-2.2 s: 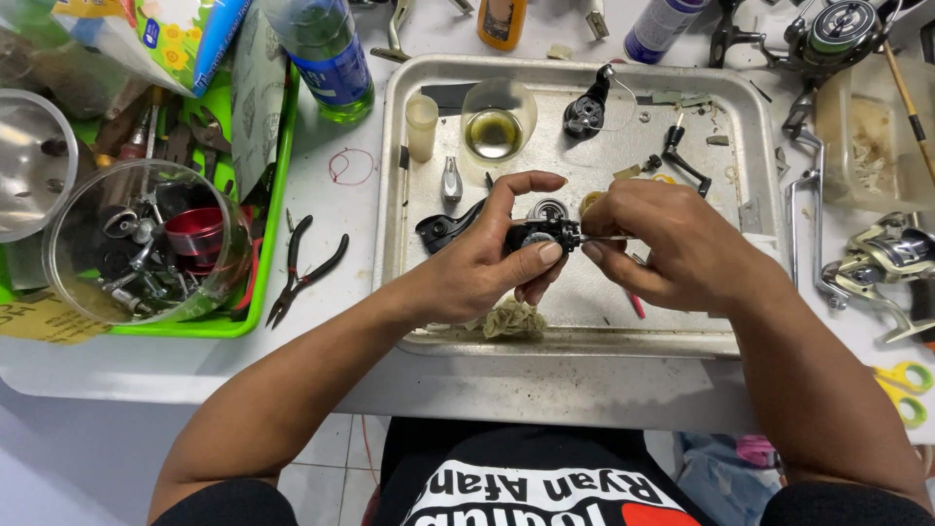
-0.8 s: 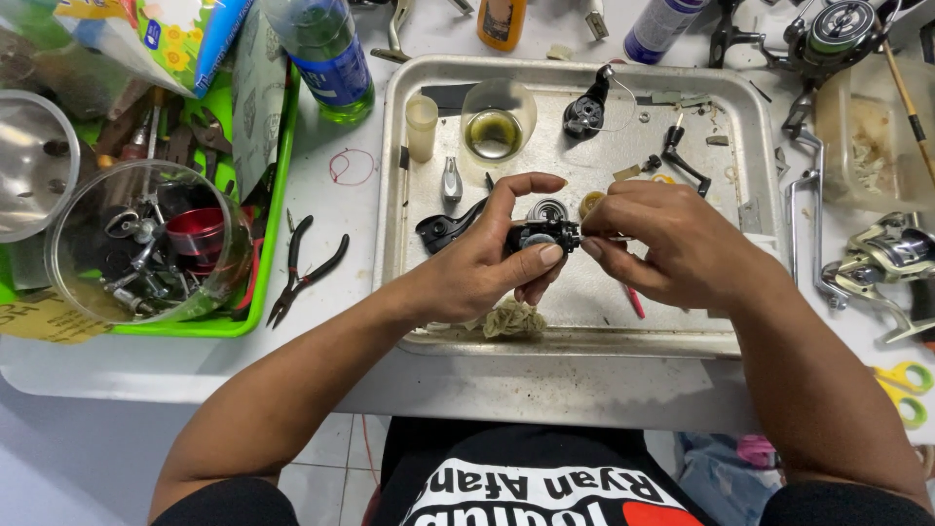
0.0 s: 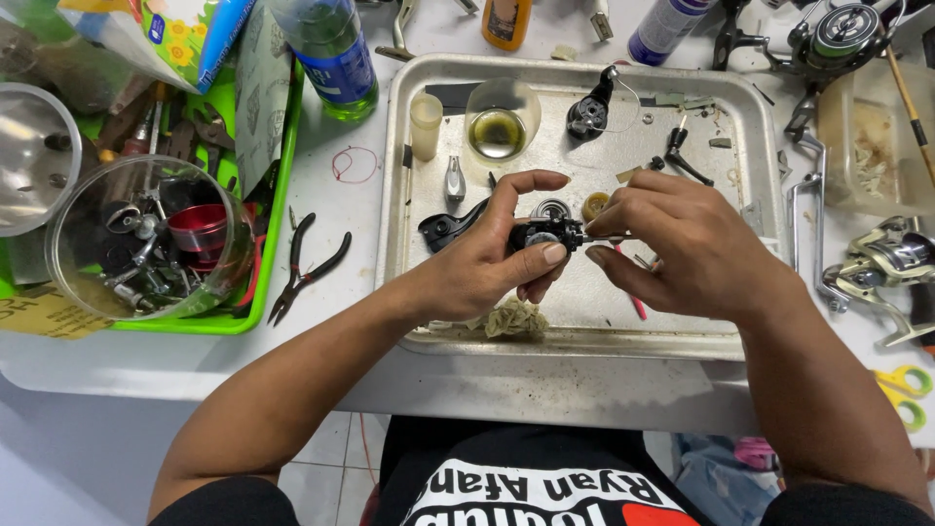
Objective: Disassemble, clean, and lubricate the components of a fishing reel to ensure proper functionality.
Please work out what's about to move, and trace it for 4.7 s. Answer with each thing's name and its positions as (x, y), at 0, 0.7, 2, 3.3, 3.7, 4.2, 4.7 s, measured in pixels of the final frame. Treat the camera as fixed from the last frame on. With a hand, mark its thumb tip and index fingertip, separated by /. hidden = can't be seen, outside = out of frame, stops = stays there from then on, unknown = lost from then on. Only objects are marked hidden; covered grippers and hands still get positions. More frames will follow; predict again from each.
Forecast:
left hand: (560, 251)/(566, 190) (558, 249)/(566, 191) (560, 251)/(565, 190) (559, 252)/(567, 188) (559, 250)/(567, 189) (555, 259)/(565, 183) (536, 267)/(562, 183)

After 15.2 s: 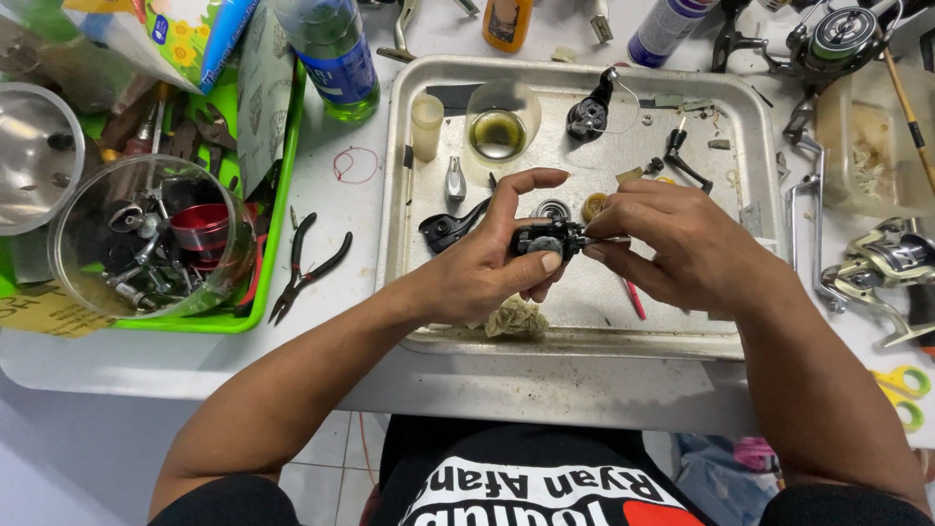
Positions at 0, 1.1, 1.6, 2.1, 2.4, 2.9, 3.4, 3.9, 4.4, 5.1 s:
black fishing reel body with shaft: (548, 238) (548, 238) (553, 240) (553, 239) (558, 239) (560, 238) (561, 242) (551, 235) (565, 227) (571, 241)
silver drive gear: (545, 245) (545, 246) (551, 248) (554, 242) (561, 242) (564, 241) (564, 249) (561, 245) (586, 231) (644, 238)
left hand: (554, 258)/(563, 184) (557, 257)/(564, 184) (543, 249)/(564, 180) (556, 275)/(570, 188) (566, 282)/(590, 206) (567, 282)/(588, 211) (573, 291)/(581, 207) (567, 278)/(550, 194) (573, 280)/(555, 187) (573, 300)/(563, 202)
right hand: (586, 252)/(597, 239) (589, 246)/(596, 237) (591, 241)/(595, 231) (593, 240)/(597, 230) (599, 232)/(596, 235) (603, 232)/(598, 225) (610, 235)/(604, 205) (566, 249)/(583, 233) (598, 234)/(611, 224) (661, 240)/(667, 232)

